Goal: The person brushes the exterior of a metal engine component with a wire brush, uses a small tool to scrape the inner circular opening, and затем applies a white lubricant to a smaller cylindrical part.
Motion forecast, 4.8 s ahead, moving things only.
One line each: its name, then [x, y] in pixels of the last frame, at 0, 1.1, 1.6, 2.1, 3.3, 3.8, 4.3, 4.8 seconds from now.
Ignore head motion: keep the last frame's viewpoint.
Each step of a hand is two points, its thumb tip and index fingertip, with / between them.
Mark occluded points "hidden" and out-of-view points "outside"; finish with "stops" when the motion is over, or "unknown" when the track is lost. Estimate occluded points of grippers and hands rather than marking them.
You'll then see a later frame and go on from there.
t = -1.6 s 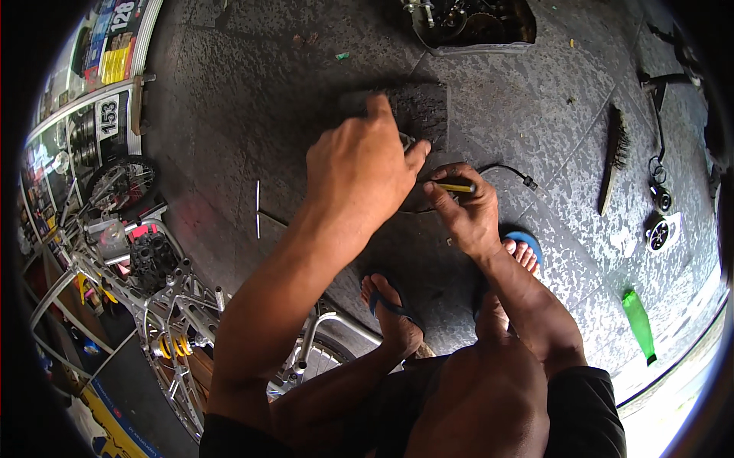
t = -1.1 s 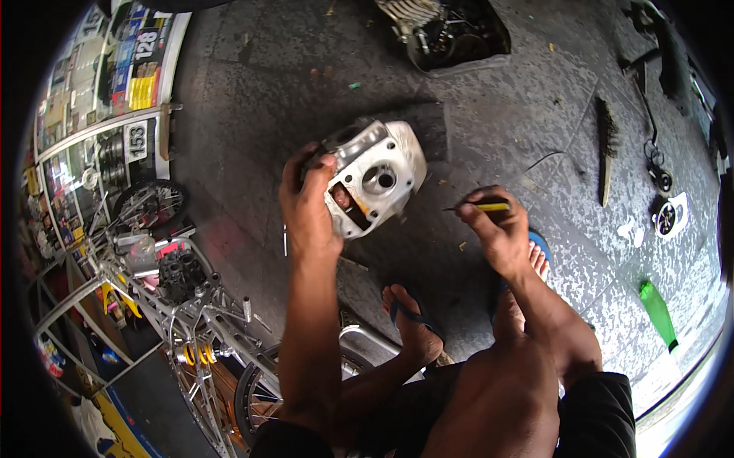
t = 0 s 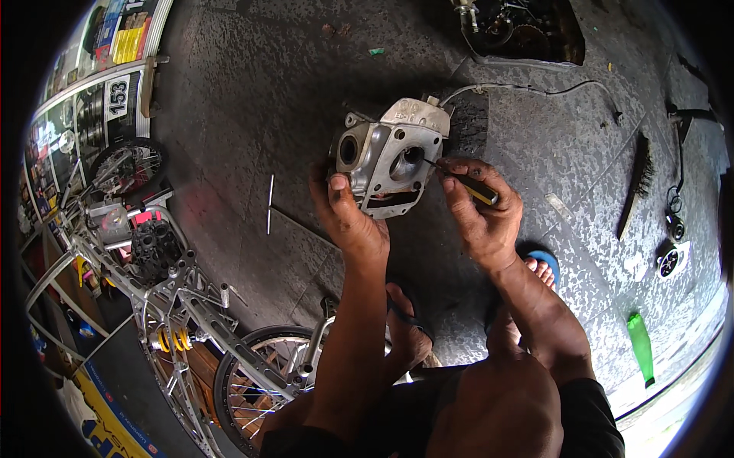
silver cylinder head: [390, 158] [387, 160] [392, 156] [389, 151] [391, 142] [384, 137] [389, 147] [393, 142]
yellow and black screwdriver: [468, 183] [465, 189] [453, 193] [446, 187] [416, 174] [412, 168] [465, 190] [434, 169]
left hand: [332, 175]/[332, 153] [328, 168]/[302, 141] [359, 153]/[330, 133] [355, 138]/[330, 126] [344, 128]/[334, 125] [314, 147]/[331, 127] [333, 142]/[326, 127] [340, 139]/[342, 130]
right hand: [447, 183]/[449, 168] [448, 191]/[450, 175] [433, 190]/[437, 174] [424, 190]/[426, 169] [402, 179]/[410, 162] [399, 172]/[410, 155] [451, 190]/[456, 174] [414, 164]/[425, 152]

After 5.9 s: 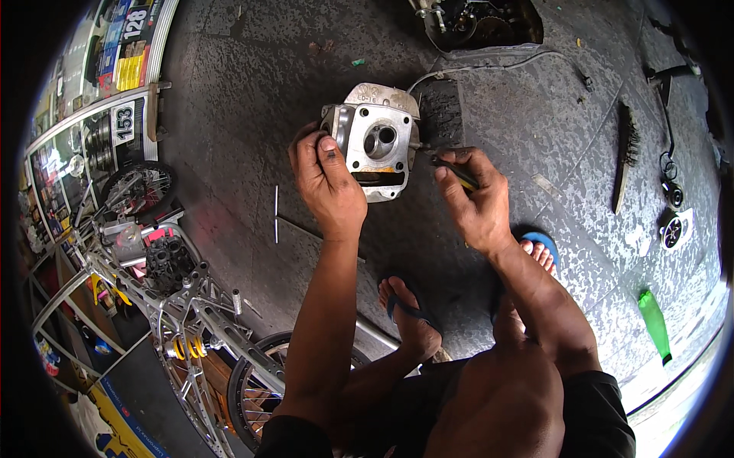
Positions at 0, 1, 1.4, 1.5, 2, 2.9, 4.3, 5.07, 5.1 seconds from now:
silver cylinder head: hidden [357, 112] [354, 111] [354, 112] [352, 116] [366, 124] [376, 139] [386, 131] [386, 128]
yellow and black screwdriver: [456, 173] [444, 161] [415, 126] [409, 118] [400, 125] [430, 147] [497, 202] hidden hidden
wooden wire brush: [625, 155] [625, 155] [625, 155] [625, 155] [625, 155] [625, 155] [625, 155] [452, 135] [441, 129]
right hand: [442, 167]/[447, 159] [433, 161]/[436, 150] [402, 127]/[402, 111] [395, 119]/[394, 105] [385, 125]/[384, 111] [410, 147]/[409, 134] [513, 206]/[512, 185] [482, 195]/[490, 154] [467, 195]/[474, 151]

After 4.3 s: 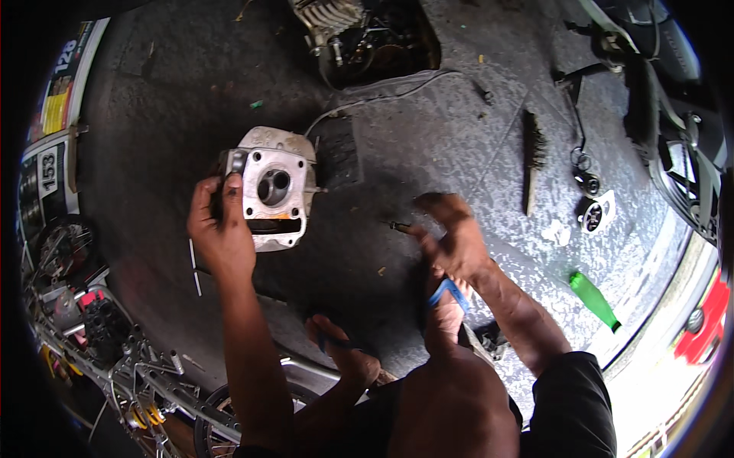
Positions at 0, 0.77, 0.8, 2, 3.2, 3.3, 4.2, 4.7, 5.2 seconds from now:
silver cylinder head: [273, 188] [292, 171] [292, 168] [284, 167] [293, 168] [286, 168] [285, 167] [281, 172] [277, 175]
yellow and black screwdriver: [404, 228] hidden hidden hidden [403, 271] stops
wooden wire brush: [532, 158] [338, 182] [323, 181] [268, 161] [294, 157] [271, 138] [266, 135] [260, 152] [272, 151]
left hand: [230, 179]/[231, 185] [218, 156]/[225, 152] [220, 158]/[226, 150] [230, 163]/[230, 157] [222, 162]/[228, 154] [224, 164]/[231, 157] [224, 169]/[229, 160] [222, 171]/[231, 160] [217, 169]/[224, 161]
right hand: [420, 229]/[417, 209] [385, 229]/[389, 187] [370, 233]/[371, 188] [317, 200]/[308, 152] [324, 195]/[313, 143] [326, 207]/[315, 157] [308, 205]/[296, 155] [318, 213]/[307, 163] [320, 209]/[306, 157]

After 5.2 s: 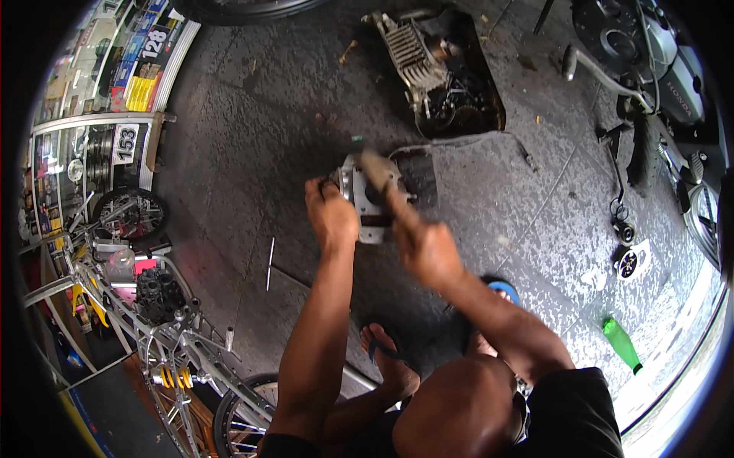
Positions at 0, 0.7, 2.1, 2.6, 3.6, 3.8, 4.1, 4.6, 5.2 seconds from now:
silver cylinder head: [367, 198] [371, 200] [361, 184] [365, 187] [368, 197] stops
wooden wire brush: [381, 177] [407, 135] [570, 231] [585, 229] stops
dark grey rag: hidden hidden [529, 372] [534, 370] [530, 336] [535, 332] stops
small dark sandpaper piece: hidden hidden hidden hidden [556, 315] [566, 315] [569, 307] [563, 317] [567, 315]
left hand: [326, 183]/[330, 178] [333, 172]/[319, 184] [350, 158]/[334, 146] [347, 156]/[327, 140] [493, 230]/[494, 226] [497, 233]/[497, 224] [496, 234]/[499, 224] [499, 233]/[506, 226] [504, 232]/[507, 227]
right hand: [405, 228]/[402, 187] [432, 187]/[431, 151] [568, 259]/[579, 249] [533, 369]/[548, 370] [557, 323]/[559, 326] [559, 320]/[562, 320] [561, 313]/[567, 305] [556, 316]/[559, 314] [558, 312]/[558, 314]

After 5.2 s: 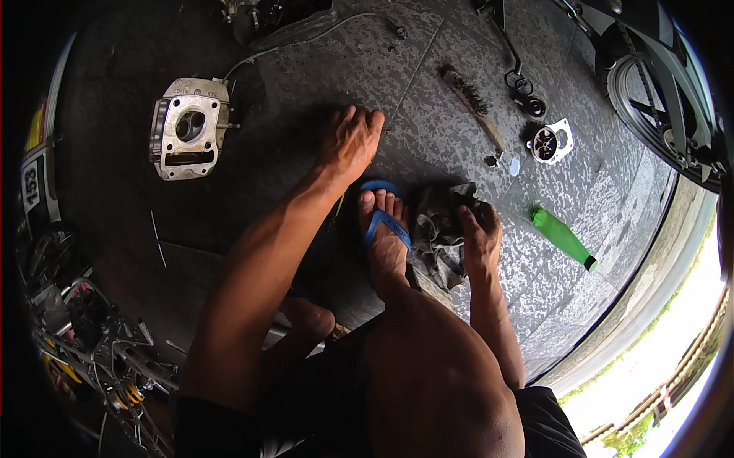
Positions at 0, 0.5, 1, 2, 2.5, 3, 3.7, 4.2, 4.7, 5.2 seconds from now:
small dark sandpaper piece: [477, 210] [475, 208] [471, 204] [464, 206] [459, 223] [456, 212] [465, 226] [448, 195] hidden hidden
left hand: [369, 128]/[371, 122] [364, 128]/[367, 123] [361, 131]/[365, 123] [446, 214]/[440, 212] [457, 234]/[447, 233] [453, 216]/[454, 216] [451, 186]/[450, 194] [435, 175]/[441, 172] [315, 102]/[299, 99] [169, 106]/[140, 107]
right hand: [464, 207]/[466, 211] [462, 205]/[465, 209] [465, 206]/[468, 215] [478, 206]/[469, 209] [475, 209]/[465, 214] [467, 215]/[455, 220] [466, 233]/[469, 243] [472, 192]/[457, 187] [501, 190]/[497, 197] [388, 205]/[385, 197]

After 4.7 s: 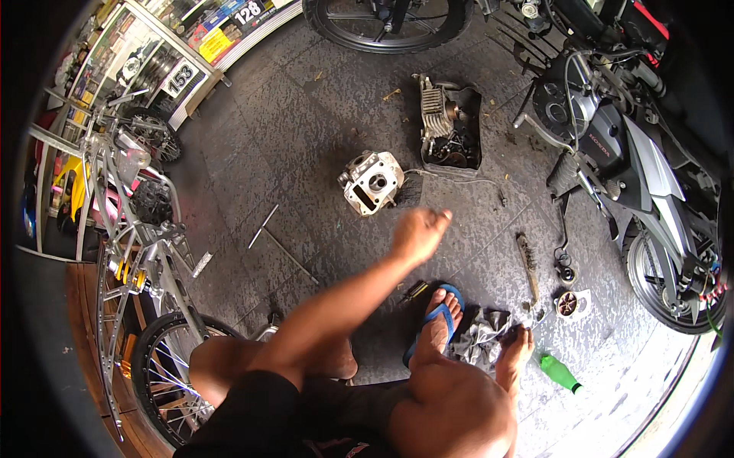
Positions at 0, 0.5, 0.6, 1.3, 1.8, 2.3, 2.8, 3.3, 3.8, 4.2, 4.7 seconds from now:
silver cylinder head: [373, 182] [374, 181] [385, 180] [351, 174] [315, 203] [318, 197] [311, 199] stops
small dark sandpaper piece: hidden hidden hidden hidden hidden hidden [463, 252] [437, 222] [395, 225] [390, 219] [387, 221]
black metal bracket: hidden hidden hidden hidden hidden hidden [475, 135] [475, 135] [475, 135] [475, 128] [470, 101]
left hand: [452, 218]/[440, 211] [371, 158]/[344, 138] [383, 160]/[351, 135] [335, 171]/[325, 168] [301, 195]/[292, 212] [318, 194]/[286, 191] [373, 189]/[370, 175] [408, 205]/[406, 203] [392, 213]/[391, 219] [385, 208]/[384, 214] [384, 210]/[382, 215]
right hand: [526, 327]/[522, 331] [452, 304]/[450, 301] [417, 299]/[419, 295] [520, 284]/[516, 291] [536, 338]/[528, 343] [513, 263]/[507, 266] [457, 247]/[461, 254] [434, 228]/[437, 233] [434, 194]/[436, 197] [472, 147]/[482, 135] [484, 100]/[492, 97]

